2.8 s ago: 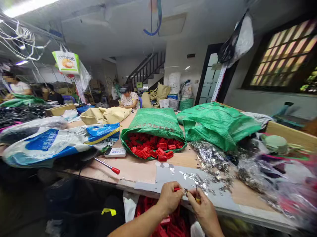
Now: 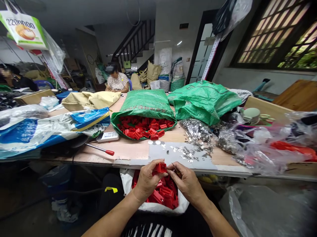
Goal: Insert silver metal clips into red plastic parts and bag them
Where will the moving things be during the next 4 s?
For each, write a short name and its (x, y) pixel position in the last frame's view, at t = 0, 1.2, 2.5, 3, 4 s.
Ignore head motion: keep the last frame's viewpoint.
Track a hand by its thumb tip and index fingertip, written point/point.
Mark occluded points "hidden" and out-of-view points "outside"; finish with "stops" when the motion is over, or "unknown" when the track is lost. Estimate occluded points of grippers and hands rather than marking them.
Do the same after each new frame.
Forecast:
small yellow-handled screwdriver: (175, 170) (175, 168) (179, 172) (170, 166) (171, 152)
red plastic part: (160, 169) (160, 173) (168, 181) (153, 162) (152, 160)
left hand: (166, 173)/(165, 162) (167, 176)/(166, 167) (178, 189)/(174, 176) (158, 165)/(156, 158) (155, 163)/(154, 156)
right hand: (168, 171)/(168, 172) (167, 170)/(170, 172) (175, 176)/(170, 172) (168, 164)/(163, 162) (169, 154)/(168, 152)

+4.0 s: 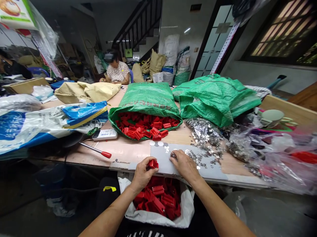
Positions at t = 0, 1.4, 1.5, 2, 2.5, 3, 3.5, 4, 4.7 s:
small yellow-handled screwdriver: (174, 156) (173, 151) (171, 153) (165, 163) (167, 165) (168, 168) (165, 168) (161, 167) hidden
red plastic part: (153, 165) (151, 161) (151, 161) (152, 161) (153, 162) (153, 162) (154, 163) (154, 162) (157, 169)
silver metal clip: (172, 155) (167, 150) (165, 153) (159, 162) (162, 163) (160, 168) (159, 167) hidden hidden
left hand: (157, 169)/(156, 161) (156, 165)/(154, 156) (156, 164)/(153, 153) (154, 161)/(153, 151) (155, 163)/(155, 152) (158, 169)/(158, 159) (158, 169)/(161, 159) (158, 169)/(160, 160) (156, 164)/(154, 168)
right hand: (172, 157)/(172, 155) (171, 151)/(169, 150) (168, 153)/(167, 153) (162, 164)/(158, 164) (164, 166)/(160, 161) (165, 169)/(161, 166) (164, 168)/(161, 168) (162, 168)/(159, 169) (164, 175)/(158, 163)

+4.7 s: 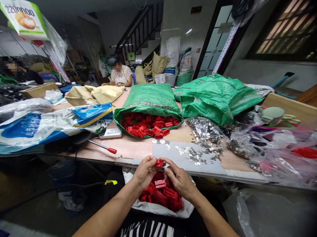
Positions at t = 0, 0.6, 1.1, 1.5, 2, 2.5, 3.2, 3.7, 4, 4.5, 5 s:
small yellow-handled screwdriver: hidden hidden (170, 161) hidden hidden hidden (198, 160) (193, 161) (176, 169) (175, 168) hidden
red plastic part: (159, 163) (160, 170) hidden hidden hidden hidden hidden hidden hidden hidden hidden
red plastic part: hidden hidden hidden hidden (167, 131) (157, 168) (159, 171) (157, 167) (158, 169) (159, 170) (159, 177)
silver metal clip: hidden hidden hidden hidden hidden hidden hidden (182, 159) (166, 168) (164, 166) (162, 170)
left hand: (157, 158)/(156, 163) (159, 162)/(158, 164) (153, 160)/(151, 162) (148, 161)/(147, 164) (147, 162)/(146, 165) (163, 174)/(161, 164) (158, 167)/(160, 163) (162, 172)/(158, 159) (162, 173)/(160, 160) (159, 168)/(160, 157) (157, 169)/(165, 166)
right hand: (165, 168)/(160, 158) (168, 169)/(162, 168) (169, 160)/(165, 159) (170, 142)/(166, 137) (171, 137)/(165, 132) (163, 175)/(158, 176) (195, 161)/(193, 160) (185, 160)/(184, 161) (170, 168)/(168, 170) (169, 168)/(166, 168) (168, 172)/(162, 173)

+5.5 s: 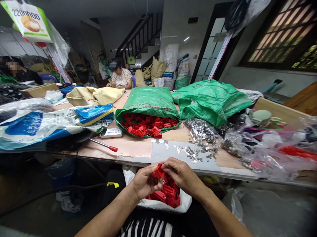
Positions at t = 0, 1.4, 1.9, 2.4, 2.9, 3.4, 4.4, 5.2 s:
small yellow-handled screwdriver: hidden hidden hidden (171, 163) (173, 166) (175, 164) (169, 145) (176, 153)
red plastic part: (158, 172) hidden hidden (161, 170) (162, 173) (159, 169) (154, 167) (155, 165)

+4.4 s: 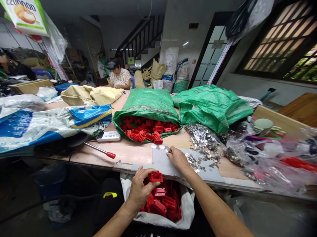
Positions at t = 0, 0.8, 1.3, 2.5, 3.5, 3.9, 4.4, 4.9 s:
small yellow-handled screwdriver: (169, 151) (178, 160) (178, 163) (171, 175) hidden hidden hidden hidden
silver metal clip: hidden hidden (174, 165) (163, 175) (161, 179) (162, 182) stops
left hand: (159, 181)/(158, 173) (162, 180)/(158, 173) (161, 180)/(158, 172) (159, 178)/(159, 163) (160, 178)/(158, 163) (160, 179)/(158, 164) (159, 178)/(158, 165) (160, 179)/(159, 167)
right hand: (169, 153)/(169, 153) (175, 163)/(173, 163) (175, 165)/(176, 166) (163, 176)/(164, 175) (162, 184)/(157, 179) (163, 182)/(161, 184) (163, 184)/(162, 187) (163, 186)/(161, 188)

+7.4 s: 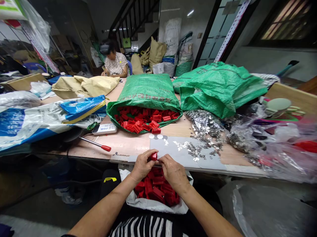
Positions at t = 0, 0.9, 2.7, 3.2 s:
small yellow-handled screwdriver: (159, 160) hidden hidden (209, 196)
red plastic part: (154, 157) (154, 168) hidden hidden
left hand: (155, 160)/(159, 152) (152, 162)/(153, 164) (127, 184)/(128, 174) (127, 184)/(128, 175)
right hand: (163, 163)/(158, 163) (161, 172)/(156, 162) unknown

